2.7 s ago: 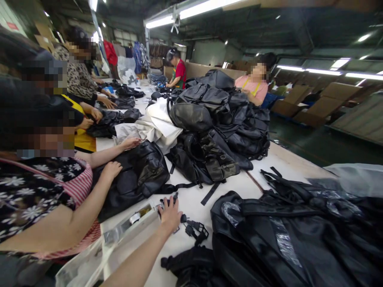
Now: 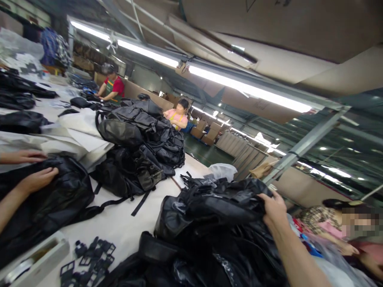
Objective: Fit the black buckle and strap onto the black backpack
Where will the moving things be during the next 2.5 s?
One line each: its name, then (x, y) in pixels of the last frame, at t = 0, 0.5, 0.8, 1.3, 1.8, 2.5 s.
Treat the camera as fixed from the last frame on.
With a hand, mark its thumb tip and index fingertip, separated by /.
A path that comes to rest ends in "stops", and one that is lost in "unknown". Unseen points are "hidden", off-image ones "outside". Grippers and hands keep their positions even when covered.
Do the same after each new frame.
black backpack: hidden hidden (248, 271) outside outside outside

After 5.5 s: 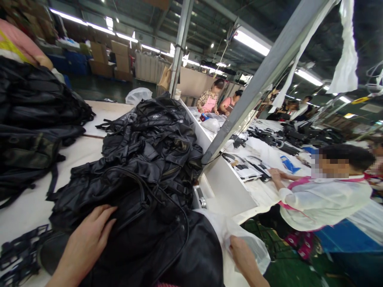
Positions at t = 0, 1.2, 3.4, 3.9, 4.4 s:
black backpack: (123, 223) (119, 220) (118, 202) stops
translucent plastic bag: (236, 243) (239, 247) (136, 239) (126, 242) (121, 236)
left hand: (115, 219)/(117, 210) (114, 219)/(116, 211) (93, 271)/(106, 242) (71, 279)/(76, 249) (61, 258)/(77, 235)
right hand: (230, 245)/(229, 250) (277, 228)/(275, 225) unknown

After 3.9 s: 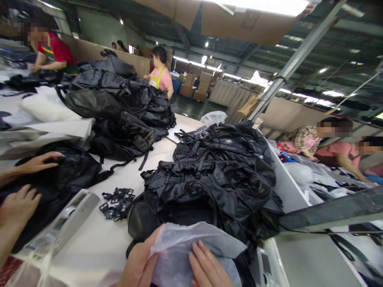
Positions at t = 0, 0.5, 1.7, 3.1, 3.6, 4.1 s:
black backpack: (194, 209) (194, 209) (188, 203) (190, 187) (188, 193) (187, 200)
translucent plastic bag: (194, 254) (192, 244) (200, 234) hidden hidden hidden
left hand: (156, 248)/(161, 225) (162, 228)/(171, 218) (190, 218)/(191, 218) unknown
right hand: (194, 279)/(186, 257) (182, 249)/(186, 220) (223, 193)/(220, 180) (203, 185)/(194, 185) (206, 183)/(198, 183) (208, 186)/(198, 184)

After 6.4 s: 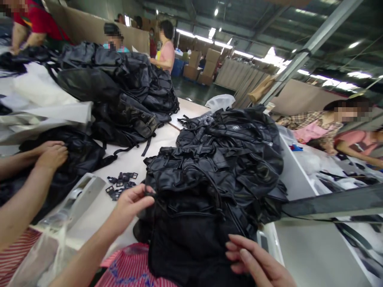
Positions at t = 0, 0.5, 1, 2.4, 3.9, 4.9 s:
black backpack: (189, 207) (189, 207) (193, 218) (189, 206) (188, 211) (189, 211)
black plastic buckle: (148, 192) (203, 246) (296, 271) (182, 239) (180, 261) (178, 273)
left hand: (152, 196)/(149, 195) (197, 263)/(196, 246) outside (189, 244)/(185, 247) (175, 272)/outside outside

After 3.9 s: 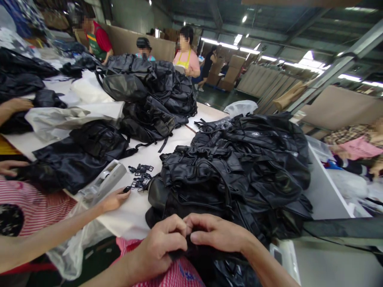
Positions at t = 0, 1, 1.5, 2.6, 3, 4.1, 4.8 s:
black plastic buckle: (189, 236) (186, 245) (184, 232) (205, 217) (203, 220) (203, 220) (206, 220)
left hand: (183, 243)/(185, 258) (174, 257)/(177, 271) (188, 253)/(190, 243) (202, 237)/(197, 245) (208, 239)/(207, 238) (194, 233)/(192, 243) (193, 242)/(203, 225)
right hand: (193, 244)/(186, 242) (191, 255)/(191, 247) (189, 238)/(187, 235) (203, 244)/(195, 245) (206, 237)/(205, 236) (206, 234)/(204, 231) (208, 230)/(207, 235)

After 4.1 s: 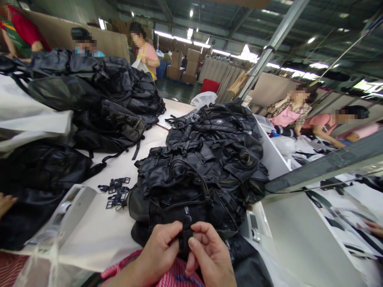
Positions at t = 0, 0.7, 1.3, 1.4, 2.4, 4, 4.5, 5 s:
black backpack: (183, 198) (185, 197) (185, 197) (185, 197) (184, 200) (172, 200) (170, 187) (162, 179)
black plastic buckle: (187, 222) (190, 221) (189, 224) (188, 225) (191, 236) hidden hidden (171, 169)
left hand: (181, 239)/(181, 251) (181, 249)/(189, 227) (184, 234)/(186, 231) (184, 233)/(184, 231) (188, 263)/(191, 245) (161, 187)/(168, 183) (182, 219)/(195, 215) unknown
right hand: (191, 237)/(190, 233) (192, 232)/(193, 235) (189, 238)/(190, 242) (193, 237)/(191, 244) (202, 237)/(201, 246) unknown

